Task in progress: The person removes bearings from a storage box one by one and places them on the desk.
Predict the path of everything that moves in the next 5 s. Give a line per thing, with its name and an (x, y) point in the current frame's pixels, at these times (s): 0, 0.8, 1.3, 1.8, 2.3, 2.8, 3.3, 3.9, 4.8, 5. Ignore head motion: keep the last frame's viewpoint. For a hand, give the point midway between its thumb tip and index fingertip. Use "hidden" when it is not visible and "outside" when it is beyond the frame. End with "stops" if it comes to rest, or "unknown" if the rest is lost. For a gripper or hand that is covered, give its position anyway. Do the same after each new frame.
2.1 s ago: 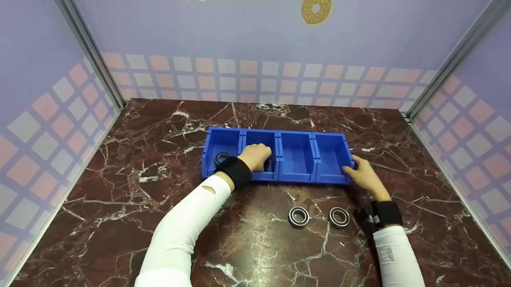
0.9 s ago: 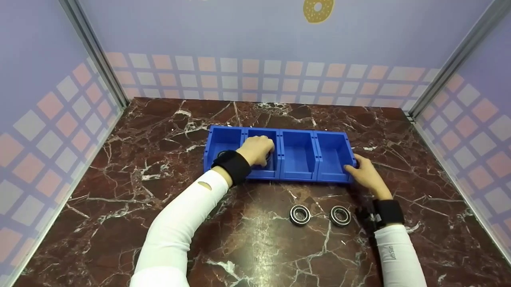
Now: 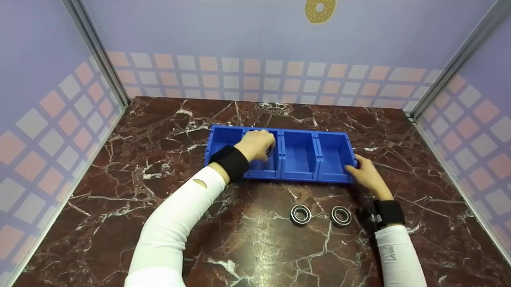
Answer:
black and silver ball bearing: (268, 151) (268, 150) (269, 153) (268, 159) (268, 168) (266, 177) (264, 185) (263, 196) (264, 208) (264, 210)
left hand: (266, 150) (267, 151) (267, 154) (265, 160) (265, 169) (263, 178) (262, 185) (261, 197) (263, 208) (263, 210)

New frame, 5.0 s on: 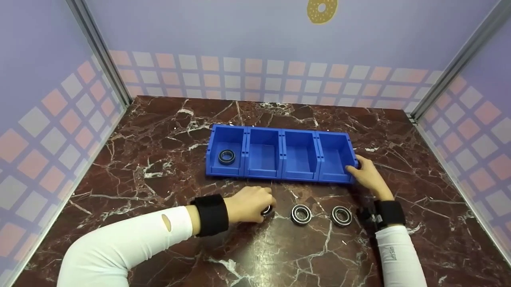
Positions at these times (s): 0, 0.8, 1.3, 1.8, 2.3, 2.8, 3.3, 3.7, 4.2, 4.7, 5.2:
left hand: (264, 209) (262, 213) (263, 213) (263, 213) (263, 213) (262, 211) (265, 203) (262, 191) (258, 179) (251, 170) (242, 160)

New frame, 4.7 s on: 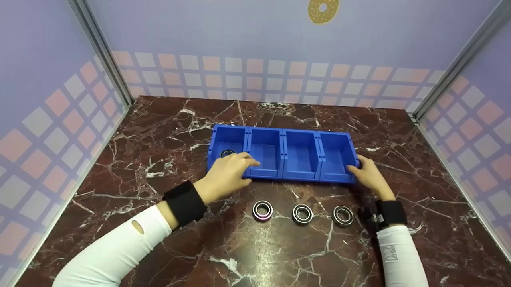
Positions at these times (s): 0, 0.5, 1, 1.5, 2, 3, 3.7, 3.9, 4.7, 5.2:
left hand: (252, 169) (243, 160) (238, 153) (235, 152) (234, 152) stops

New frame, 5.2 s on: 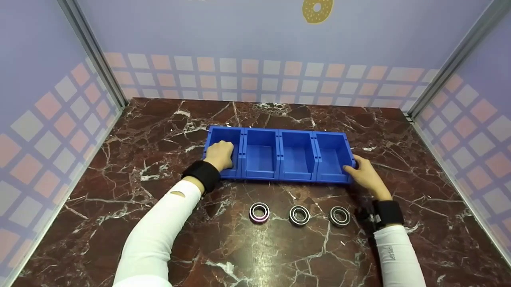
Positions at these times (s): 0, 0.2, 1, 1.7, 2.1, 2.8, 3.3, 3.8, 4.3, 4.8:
black and silver ball bearing: hidden hidden (230, 154) (230, 150) (229, 147) (228, 146) (226, 149) (226, 153) (225, 159) (223, 166)
left hand: (227, 155) (227, 156) (227, 155) (228, 150) (229, 148) (228, 146) (227, 148) (226, 153) (225, 160) (223, 167)

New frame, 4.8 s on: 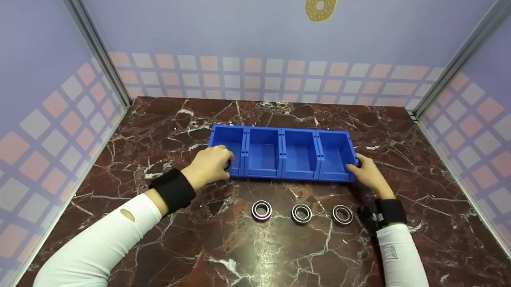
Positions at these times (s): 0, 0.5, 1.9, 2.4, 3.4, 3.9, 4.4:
black and silver ball bearing: (226, 164) (225, 171) (225, 197) (224, 204) (223, 208) stops
left hand: (226, 165) (226, 172) (223, 199) (223, 203) stops

